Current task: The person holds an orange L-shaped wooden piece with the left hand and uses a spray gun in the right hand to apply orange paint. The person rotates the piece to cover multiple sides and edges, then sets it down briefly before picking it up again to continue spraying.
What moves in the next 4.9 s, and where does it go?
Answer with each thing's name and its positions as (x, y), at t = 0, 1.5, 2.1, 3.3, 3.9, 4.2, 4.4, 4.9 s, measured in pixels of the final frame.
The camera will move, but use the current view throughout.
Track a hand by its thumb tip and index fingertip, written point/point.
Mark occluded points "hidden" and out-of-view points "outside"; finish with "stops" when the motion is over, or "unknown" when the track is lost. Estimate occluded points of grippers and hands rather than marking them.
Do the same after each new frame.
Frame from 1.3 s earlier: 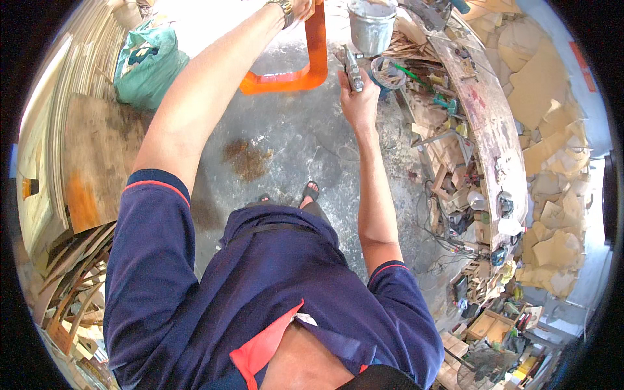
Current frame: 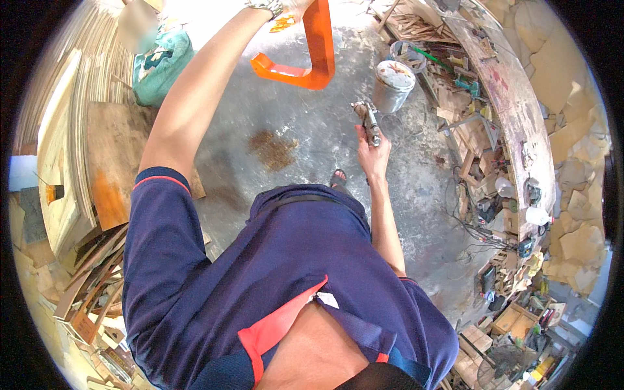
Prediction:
orange L-shaped wooden piece: (321, 54) (290, 33) (290, 33) (290, 33) (252, 47) (237, 56) (239, 55) (246, 55)
metal spray gun with paint cup: (374, 113) (378, 138) (366, 112) (396, 108) (397, 114) (402, 116) (408, 109) (392, 114)
left hand: outside (214, 99)/(214, 97) (185, 61)/(189, 50) outside outside outside outside outside
right hand: (361, 127)/(364, 127) (359, 152)/(362, 146) (359, 130)/(359, 125) (394, 122)/(394, 127) (397, 132)/(393, 132) (402, 130)/(399, 126) (403, 125)/(398, 122) (386, 125)/(383, 126)

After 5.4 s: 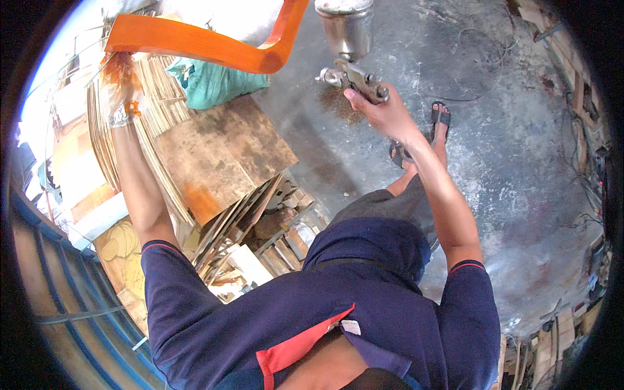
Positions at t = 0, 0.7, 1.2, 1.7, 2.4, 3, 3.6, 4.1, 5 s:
orange L-shaped wooden piece: (222, 50) (211, 73) (217, 69) stops
metal spray gun with paint cup: (353, 70) (375, 12) (376, 28) (368, 27) (367, 15) (376, 16) (374, 16) (378, 30) (333, 94)
left hand: (115, 60)/(120, 49) (112, 74)/(117, 63) stops
right hand: (345, 94)/(357, 107) (361, 25)/(366, 25) (366, 39)/(375, 40) (358, 37)/(368, 39) (359, 28)/(368, 32) (364, 27)/(374, 32) (364, 25)/(372, 26) (367, 39)/(378, 46) (329, 115)/(334, 107)

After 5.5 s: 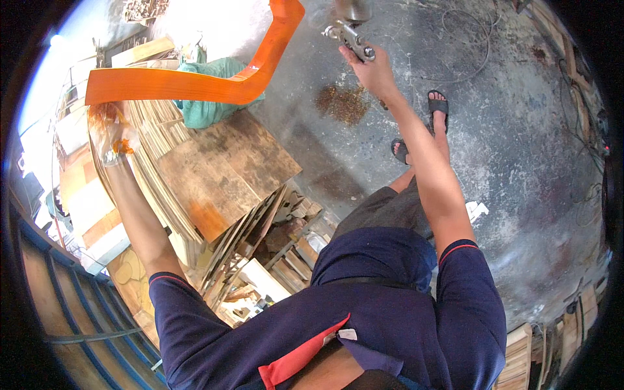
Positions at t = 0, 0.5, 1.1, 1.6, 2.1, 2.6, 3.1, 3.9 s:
metal spray gun with paint cup: (349, 36) (345, 16) (344, 7) (343, 36) (342, 36) (317, 74) (332, 39) (334, 53)
right hand: (340, 49)/(350, 53) (334, 27)/(347, 31) (331, 14)/(338, 12) (335, 51)/(347, 54) (332, 49)/(344, 51) (315, 90)/(322, 85) (323, 52)/(333, 52) (326, 69)/(335, 69)

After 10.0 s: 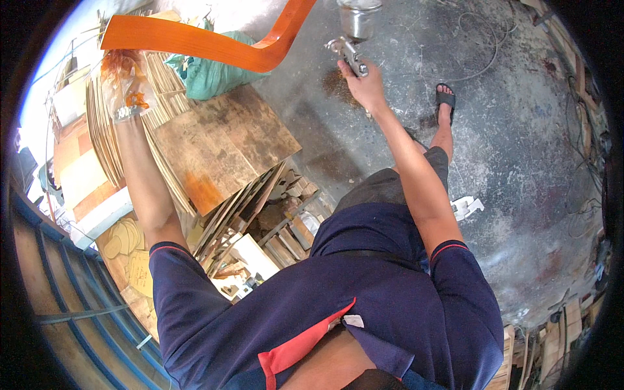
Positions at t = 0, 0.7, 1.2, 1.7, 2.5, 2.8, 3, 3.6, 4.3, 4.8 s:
orange L-shaped wooden piece: hidden (223, 50) (221, 42) (217, 34) (215, 31) (216, 30) (225, 25) (239, 22) (222, 26) (226, 25)
metal spray gun with paint cup: (350, 49) (347, 56) (378, 11) (297, 27) hidden outside outside (310, 33) outside hidden
right hand: (338, 65)/(346, 65) (336, 73)/(341, 76) (365, 29)/(371, 33) (303, 55)/(307, 44) outside outside (258, 20)/(270, 11) (313, 55)/(324, 45) (238, 30)/(257, 19) outside

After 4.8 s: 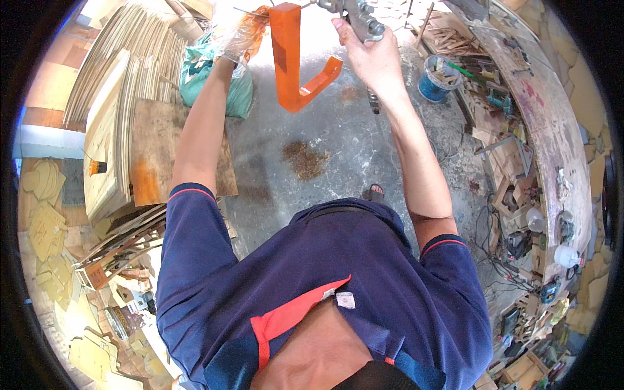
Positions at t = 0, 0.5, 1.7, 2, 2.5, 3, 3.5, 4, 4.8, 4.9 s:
orange L-shaped wooden piece: (288, 68) (292, 65) (294, 68) (296, 66) (300, 72) (303, 69) (307, 59) (300, 59) (272, 68) (273, 68)
metal spray gun with paint cup: (359, 14) (349, 46) (326, 126) (331, 90) (375, 29) (346, 116) (362, 45) (377, 20) (391, 116) (390, 117)
left hand: (258, 18)/(267, 12) (261, 17)/(268, 14) (260, 19)/(265, 17) (266, 20)/(271, 18) (271, 25)/(276, 23) (276, 26)/(280, 25) (282, 23)/(284, 17) (268, 22)/(269, 16) (227, 20)/(235, 16) (227, 20)/(235, 17)
right hand: (334, 25)/(342, 37) (332, 60)/(337, 57) (320, 139)/(327, 135) (323, 107)/(331, 102) (341, 38)/(348, 36) (337, 135)/(347, 134) (345, 61)/(354, 61) (358, 40)/(363, 48) (380, 132)/(377, 138) (380, 132)/(377, 138)

